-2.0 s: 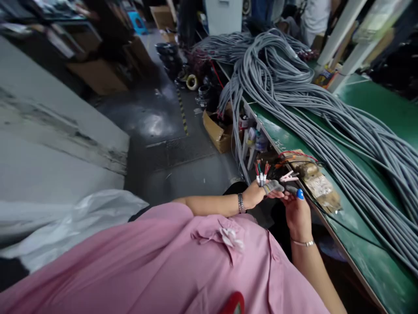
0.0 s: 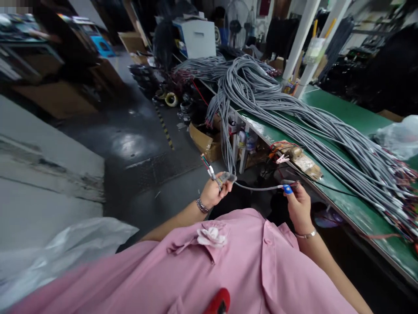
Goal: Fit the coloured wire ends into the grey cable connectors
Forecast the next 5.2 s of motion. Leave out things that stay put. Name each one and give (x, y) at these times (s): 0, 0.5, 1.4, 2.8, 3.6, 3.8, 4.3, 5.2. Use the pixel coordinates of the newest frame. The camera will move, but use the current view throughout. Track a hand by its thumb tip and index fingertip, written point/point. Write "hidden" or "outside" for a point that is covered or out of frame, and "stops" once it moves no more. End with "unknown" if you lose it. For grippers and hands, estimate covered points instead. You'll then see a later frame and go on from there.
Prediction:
bunch of grey cables with coloured wire ends: (214, 177) (205, 165) (265, 168) (256, 165) (263, 162) stops
left hand: (228, 175)/(232, 181) (218, 162)/(222, 167) (280, 173)/(274, 180) (270, 168)/(267, 173) (274, 165)/(270, 170) stops

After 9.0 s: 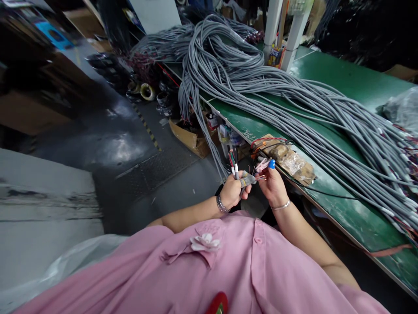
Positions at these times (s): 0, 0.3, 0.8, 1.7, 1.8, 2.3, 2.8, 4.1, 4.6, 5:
bunch of grey cables with coloured wire ends: (236, 174) (236, 174) (232, 175) (232, 181) (234, 184) (236, 181) (240, 183) (229, 178) stops
left hand: (253, 178)/(252, 181) (253, 180)/(251, 183) (250, 177)/(248, 181) (250, 183)/(247, 187) (252, 187)/(249, 190) (254, 186)/(250, 191) (257, 190)/(253, 195) (248, 179)/(247, 183) stops
right hand: (272, 161)/(263, 165) (274, 161)/(264, 165) (272, 162)/(263, 165) (258, 177)/(254, 179) (254, 182)/(254, 182) (258, 185)/(257, 178) (253, 182)/(253, 185) (251, 176)/(252, 179) (251, 175)/(251, 178) (252, 179)/(254, 180)

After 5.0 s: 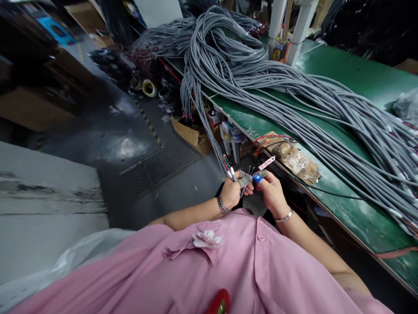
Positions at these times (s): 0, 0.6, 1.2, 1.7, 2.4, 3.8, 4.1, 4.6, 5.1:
bunch of grey cables with coloured wire ends: (233, 175) (229, 173) (238, 169) (238, 169) (236, 171) (235, 172) (234, 176) (242, 184) (239, 179)
left hand: (251, 177)/(249, 182) (248, 175)/(247, 178) (257, 176)/(256, 179) (257, 176)/(256, 180) (256, 175)/(255, 178) (253, 175)/(253, 177) (254, 178)/(252, 181) (261, 189)/(256, 192) (258, 183)/(255, 186)
right hand: (256, 177)/(257, 178) (266, 175)/(261, 178) (277, 161)/(265, 167) (280, 159)/(265, 165) (275, 158)/(265, 162) (273, 158)/(266, 162) (279, 162)/(263, 167) (259, 181)/(259, 182) (261, 180)/(261, 181)

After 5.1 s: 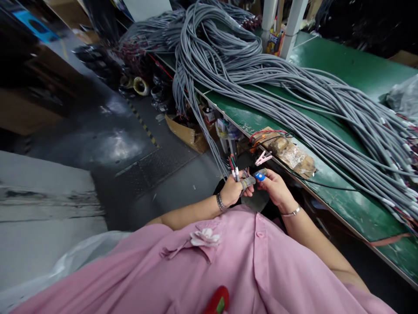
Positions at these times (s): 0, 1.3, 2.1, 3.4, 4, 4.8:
bunch of grey cables with coloured wire ends: (236, 175) (235, 166) (231, 170) (241, 180) (236, 177) (230, 174)
right hand: (258, 175)/(258, 177) (273, 154)/(262, 159) (271, 155)/(262, 158) (253, 177)/(252, 179) (255, 177)/(256, 178) (255, 175)/(255, 177)

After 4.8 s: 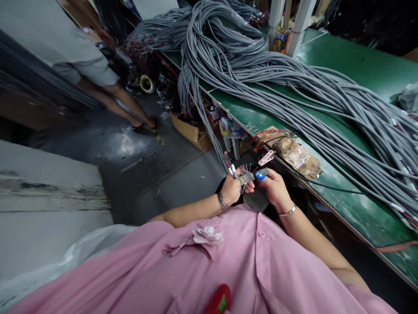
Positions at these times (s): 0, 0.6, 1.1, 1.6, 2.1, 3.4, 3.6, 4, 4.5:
bunch of grey cables with coloured wire ends: (233, 173) (236, 166) (239, 166) (234, 169) (236, 168) (234, 169) (233, 169) (235, 168) (228, 169)
left hand: (252, 174)/(250, 179) (256, 170)/(255, 174) (258, 172)/(256, 176) (254, 172)/(253, 175) (256, 169)/(254, 173) (254, 169)/(252, 173) (253, 171)/(252, 175) (253, 165)/(259, 165) (245, 168)/(252, 171)
right hand: (258, 175)/(258, 176) (274, 157)/(266, 162) (277, 153)/(267, 159) (273, 157)/(266, 159) (276, 153)/(266, 157) (279, 156)/(267, 159) (280, 159)/(268, 162) (278, 173)/(273, 169) unknown

